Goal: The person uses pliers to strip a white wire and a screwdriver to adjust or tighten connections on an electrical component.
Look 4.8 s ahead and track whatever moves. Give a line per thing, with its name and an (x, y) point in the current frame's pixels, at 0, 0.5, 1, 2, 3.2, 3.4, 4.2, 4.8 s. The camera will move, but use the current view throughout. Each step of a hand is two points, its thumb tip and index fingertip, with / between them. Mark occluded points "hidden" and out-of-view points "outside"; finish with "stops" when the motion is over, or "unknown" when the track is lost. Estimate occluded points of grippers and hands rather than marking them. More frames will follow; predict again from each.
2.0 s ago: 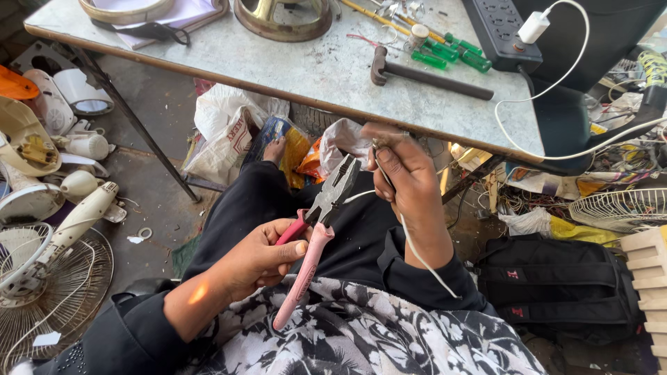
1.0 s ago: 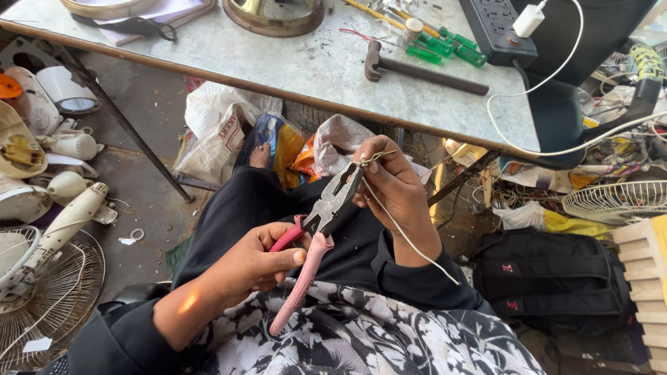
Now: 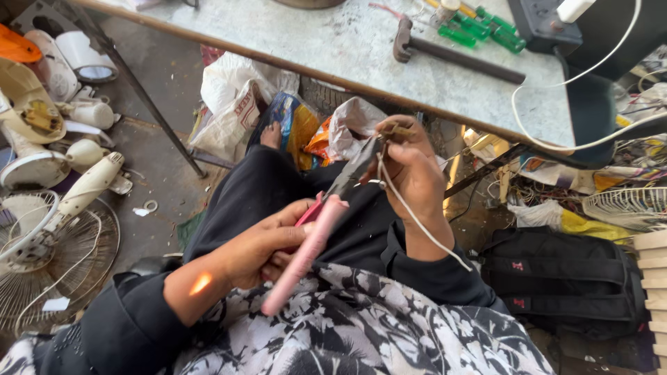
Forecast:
pink-handled pliers: (327, 206) (313, 207) (314, 205) (319, 218) (324, 219) (323, 217) stops
brass terminal with white wires: (382, 167) (376, 178) (373, 180) (379, 188) (357, 188) stops
left hand: (309, 229)/(327, 212) (319, 245)/(327, 231) (318, 235)/(324, 219) (322, 251)/(326, 230) (334, 265)/(324, 245) (324, 257)/(326, 234) (317, 251)/(327, 224) (326, 244)/(320, 227)
right hand: (395, 149)/(384, 129) (392, 142)/(379, 139) (396, 138)/(389, 135) (386, 140)/(384, 143) (351, 144)/(354, 148) (361, 138)/(364, 142) (369, 136)/(370, 140) (375, 137)/(373, 144)

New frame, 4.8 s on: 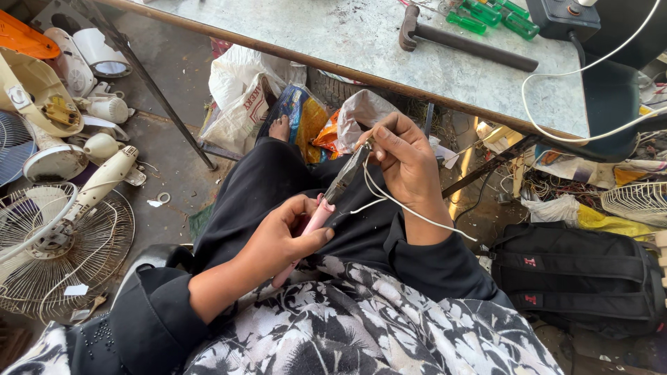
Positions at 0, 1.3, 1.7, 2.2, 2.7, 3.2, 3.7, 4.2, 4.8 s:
pink-handled pliers: (325, 205) (314, 210) (312, 214) (318, 217) (318, 220) (319, 222) (313, 222) (307, 220) (307, 209)
brass terminal with white wires: (369, 177) (368, 196) (365, 191) (374, 184) (375, 188) (360, 187) (355, 189) (349, 190) (341, 183)
left hand: (331, 234)/(325, 218) (313, 232)/(305, 198) (303, 254)/(319, 209) (314, 247)/(323, 218) (312, 251)/(335, 210) (313, 253)/(318, 229) (312, 247)/(313, 228) (314, 235)/(307, 221) (320, 241)/(320, 213)
right hand: (383, 126)/(381, 134) (394, 157)/(382, 166) (395, 144)/(365, 151) (393, 133)/(378, 139) (391, 135)/(370, 147) (380, 142)/(365, 142) (375, 145)/(361, 149) (351, 160)/(336, 147) (336, 164)/(329, 141)

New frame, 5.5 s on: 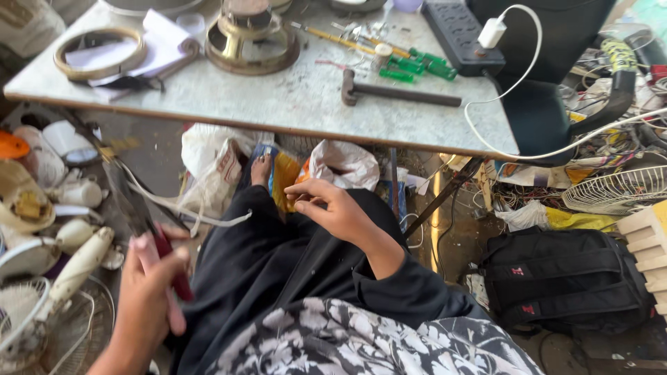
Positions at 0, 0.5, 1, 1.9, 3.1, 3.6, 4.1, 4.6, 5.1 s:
pink-handled pliers: (146, 237) (250, 285) (225, 295) (243, 295) (216, 284) (224, 291) (226, 293) (228, 293) (238, 287)
brass terminal with white wires: (146, 194) (284, 259) (260, 269) (260, 278) (239, 255) (249, 258) (251, 261) (255, 261) (270, 249)
small green-handled screwdriver: (391, 74) (391, 74) (391, 74) (371, 84) (435, 134) (555, 344) (544, 361) (531, 356) (508, 334)
left hand: (180, 258)/(178, 241) (257, 317)/(258, 297) (238, 323)/(238, 304) (260, 307)/(257, 302) (231, 304)/(222, 308) (240, 317)/(227, 314) (242, 321)/(229, 313) (243, 319)/(232, 313) (254, 302)/(242, 301)
right hand: (299, 207)/(289, 191) (302, 207)/(289, 220) (272, 222)/(264, 229) (371, 91)/(373, 84) (413, 150)/(388, 128) outside outside outside (523, 321)/(484, 320)

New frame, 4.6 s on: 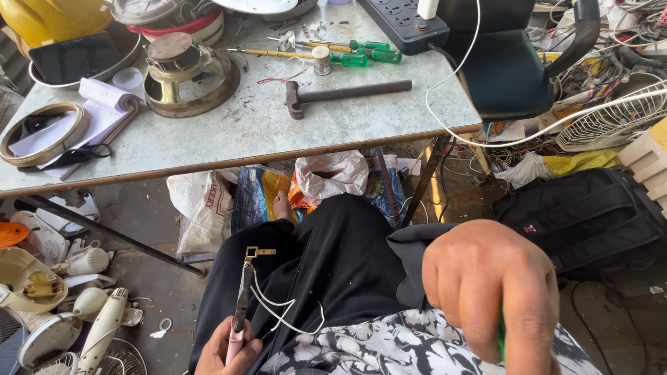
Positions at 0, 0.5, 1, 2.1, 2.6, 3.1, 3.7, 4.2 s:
pink-handled pliers: (239, 323) (243, 317) (240, 305) (245, 304) (286, 295) (273, 297) (239, 293) (222, 301)
brass terminal with white wires: (258, 285) (267, 272) (251, 261) (255, 255) (262, 251) (280, 237) (270, 223) (244, 266)
small green-handled screwdriver: (502, 335) (446, 329) (252, 275) (258, 265) (286, 252) (286, 234) (275, 219) (242, 267)
left hand: (259, 345)/(247, 341) (261, 328)/(250, 329) (269, 312)/(250, 308) (277, 317)/(241, 287) (295, 312)/(284, 289) (273, 297)/(277, 290) (240, 292)/(248, 283) (237, 288)/(230, 286)
right hand: (548, 357)/outside (484, 303)/(446, 310) (298, 260)/(278, 244) (294, 251)/(277, 235) (308, 245)/(295, 235) (293, 242)/(285, 232) (274, 218)/(276, 216) (264, 245)/(246, 241)

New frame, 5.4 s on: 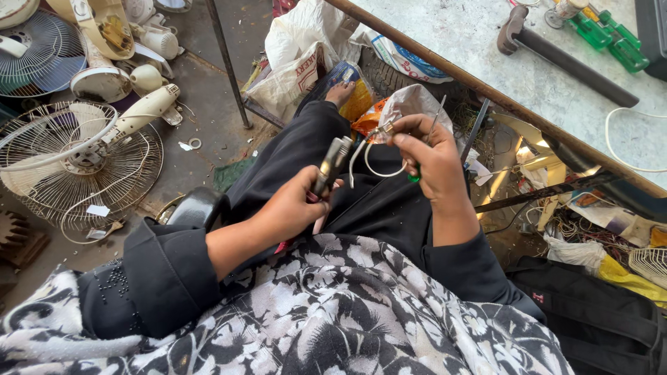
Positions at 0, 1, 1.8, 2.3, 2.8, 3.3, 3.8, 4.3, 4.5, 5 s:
pink-handled pliers: (320, 187) (350, 202) (343, 202) (344, 202) (342, 203) (340, 199) (341, 198) (335, 190) (325, 174) (293, 145)
brass terminal with white wires: (368, 148) (384, 167) (393, 176) (393, 178) (390, 180) (385, 177) (386, 175) (383, 166) (369, 156) (335, 115)
small green-handled screwdriver: (422, 154) (419, 160) (435, 155) (436, 160) (434, 163) (434, 163) (433, 161) (425, 161) (416, 159) (420, 131)
left hand: (327, 206)/(329, 189) (348, 225)/(358, 198) (350, 222)/(346, 210) (350, 218)/(345, 209) (351, 222)/(348, 189) (351, 214)/(345, 196) (340, 220)/(352, 195) (343, 214)/(344, 197) (336, 196)/(328, 180) (312, 163)/(301, 151)
right hand: (400, 140)/(399, 130) (401, 142)/(396, 136) (416, 152)/(409, 144) (415, 157)/(406, 151) (411, 157)/(402, 152) (410, 155)/(400, 149) (408, 155)/(399, 146) (405, 142)/(397, 133) (410, 145)/(412, 114) (432, 126)/(413, 105)

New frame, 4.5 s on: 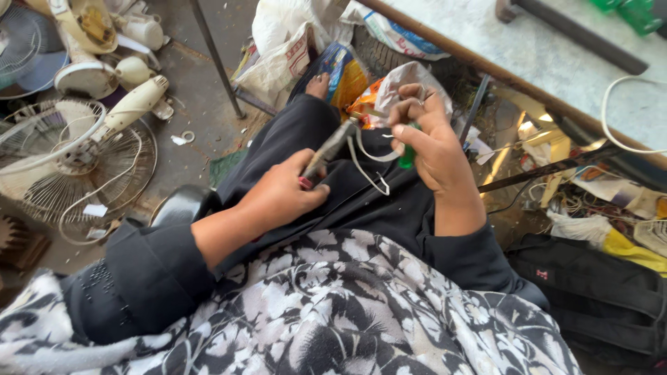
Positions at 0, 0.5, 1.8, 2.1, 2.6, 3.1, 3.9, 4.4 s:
pink-handled pliers: (314, 169) (277, 140) (266, 140) (265, 140) (265, 136) (265, 140) (251, 135) (265, 177)
brass terminal with white wires: (360, 146) (319, 105) (324, 110) (325, 109) (325, 115) (326, 119) (303, 113) (306, 148)
small green-handled screwdriver: (410, 146) (411, 116) (364, 162) (362, 151) (358, 149) (364, 165) (398, 94) (458, 18)
left hand: (327, 191)/(318, 174) (299, 158)/(286, 146) (279, 146)/(268, 122) (267, 151)/(259, 132) (262, 154)/(256, 134) (265, 154)/(260, 133) (259, 157)/(255, 129) (285, 205)/(290, 181)
right hand: (401, 131)/(402, 97) (423, 110)/(401, 88) (367, 151)/(338, 140) (356, 157)/(345, 129) (355, 159)/(354, 127) (363, 151)/(340, 146) (408, 108)/(404, 74) outside

